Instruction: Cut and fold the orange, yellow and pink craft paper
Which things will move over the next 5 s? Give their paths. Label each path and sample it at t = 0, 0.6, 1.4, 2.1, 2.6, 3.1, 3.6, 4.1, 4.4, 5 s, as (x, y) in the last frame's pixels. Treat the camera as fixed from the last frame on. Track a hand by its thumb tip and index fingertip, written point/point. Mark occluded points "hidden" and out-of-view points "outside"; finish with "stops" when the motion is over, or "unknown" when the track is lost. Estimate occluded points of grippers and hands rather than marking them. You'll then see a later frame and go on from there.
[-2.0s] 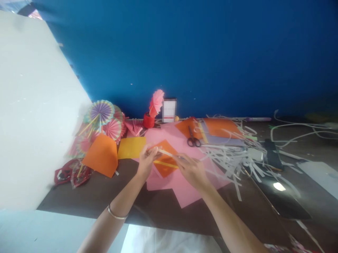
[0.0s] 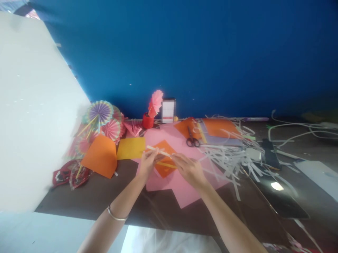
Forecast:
white paper strip: (160, 152) (159, 152) (156, 150) (158, 151) (165, 148) (160, 155) (160, 157) (159, 157) (141, 144) (137, 145)
left hand: (159, 148)/(162, 152) (162, 150)/(166, 151) (153, 146)/(157, 146) (161, 150)/(164, 150) (167, 160)/(172, 155) (167, 159)/(170, 161) (169, 158)/(170, 163) (170, 158)/(170, 161) (143, 141)/(145, 140) (150, 151)/(146, 154)
right hand: (178, 160)/(170, 157) (177, 160)/(168, 156) (180, 159)/(173, 156) (176, 158)/(172, 157) (177, 159)/(173, 159) (176, 160)/(173, 160) (176, 161)/(172, 161) (177, 164)/(172, 159) (183, 156)/(179, 150) (182, 154)/(179, 144)

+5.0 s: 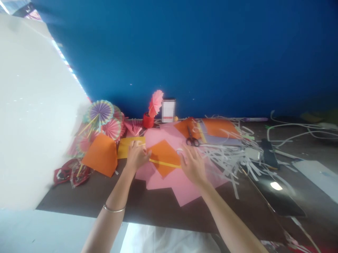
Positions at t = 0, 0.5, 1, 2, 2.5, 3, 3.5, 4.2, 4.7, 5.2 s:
yellow paper strip with white backing: (165, 164) (165, 164) (168, 158) (167, 157) (166, 157) (167, 157) (170, 159) (165, 154) stops
left hand: (150, 151)/(146, 153) (154, 157)/(149, 158) (156, 153)/(155, 155) (165, 156)/(164, 153) (166, 157)/(165, 154) (166, 156)/(164, 154) (169, 156)/(172, 157) (163, 151)/(167, 154) stops
right hand: (182, 153)/(179, 144) (182, 153)/(179, 145) (184, 154)/(180, 148) (177, 160)/(167, 156) (177, 160)/(167, 156) (176, 160)/(168, 156) (174, 159)/(169, 157) (179, 161)/(167, 154) stops

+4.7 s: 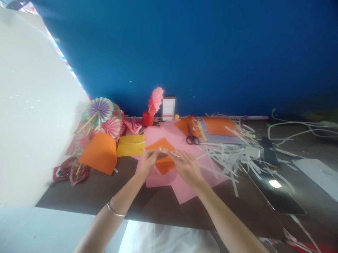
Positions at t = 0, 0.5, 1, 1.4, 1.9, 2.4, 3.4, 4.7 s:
left hand: (162, 148)/(167, 151) (161, 148)/(166, 152) (163, 149)/(168, 151) (159, 147)/(165, 152) (164, 151)/(167, 151) (166, 154)/(153, 140) (167, 157)/(165, 146) (163, 161)/(171, 151)
right hand: (179, 158)/(167, 151) (179, 158)/(168, 152) (175, 159)/(166, 152) (176, 158)/(166, 152) (175, 158)/(166, 153) (173, 158)/(167, 153) (173, 160)/(165, 153) (180, 157)/(172, 152)

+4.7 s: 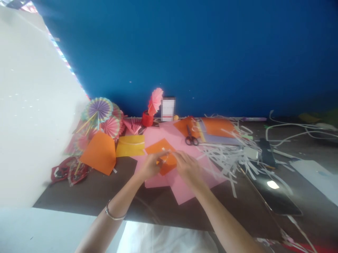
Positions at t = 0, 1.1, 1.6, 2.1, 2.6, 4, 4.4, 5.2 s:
yellow paper strip with white backing: (164, 156) (166, 163) (166, 164) (161, 149) stops
left hand: (162, 162)/(170, 151) (164, 166)/(172, 154) (164, 168)/(173, 156) (163, 152)/(164, 148) (162, 152)/(163, 146) (159, 149)/(162, 148) (159, 148)/(161, 146) (159, 149)/(156, 142)
right hand: (179, 158)/(171, 152) (186, 156)/(177, 150) (188, 154)/(178, 149) (178, 158)/(169, 153) (172, 162)/(163, 153) (175, 162)/(163, 154) (173, 162)/(163, 154) (172, 160)/(163, 152)

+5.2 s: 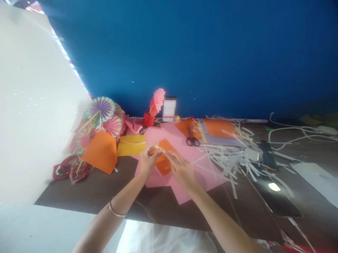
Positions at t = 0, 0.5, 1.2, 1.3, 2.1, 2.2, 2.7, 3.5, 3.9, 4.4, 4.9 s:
yellow paper strip with white backing: (162, 150) (161, 150) (162, 150) (163, 150) (162, 150) (161, 150) (161, 150) (163, 151) (167, 154) stops
left hand: (161, 148)/(157, 142) (158, 147)/(155, 140) (161, 149)/(162, 145) (160, 148)/(161, 144) (163, 149)/(159, 141) (164, 149)/(157, 140) (162, 149)/(157, 140) (165, 157)/(170, 150) (164, 158)/(168, 156) (165, 160)/(168, 161) (170, 156)/(172, 161)
right hand: (174, 160)/(164, 152) (173, 159)/(166, 152) (173, 159)/(166, 154) (174, 159)/(167, 154) (174, 159)/(166, 152) (173, 159)/(166, 152) (172, 157)/(169, 153) (176, 156)/(172, 155) stops

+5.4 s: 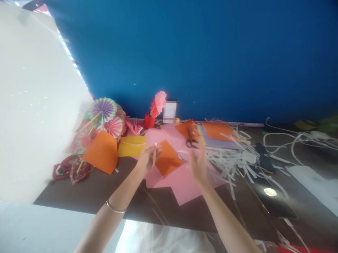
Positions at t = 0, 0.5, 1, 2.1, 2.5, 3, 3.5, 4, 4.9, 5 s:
yellow paper strip with white backing: (155, 155) (155, 160) (164, 159) (175, 152) (167, 150) (166, 150) (166, 150) (165, 162) (160, 163) (161, 164)
left hand: (156, 144)/(157, 145) (155, 144)/(155, 144) (157, 147)/(155, 146) (172, 164)/(174, 166) (168, 161)/(171, 161) (167, 161)/(171, 162) (168, 161)/(171, 162) (169, 167)/(169, 167) (151, 161)/(149, 166) (153, 163)/(150, 167)
right hand: (192, 149)/(193, 141) (190, 149)/(190, 154) (180, 154)/(179, 153) (175, 153)/(176, 154) (174, 160)/(171, 159) (174, 160)/(170, 161) (174, 160)/(170, 161) (180, 155)/(177, 157) (212, 149)/(212, 145) (199, 149)/(199, 142)

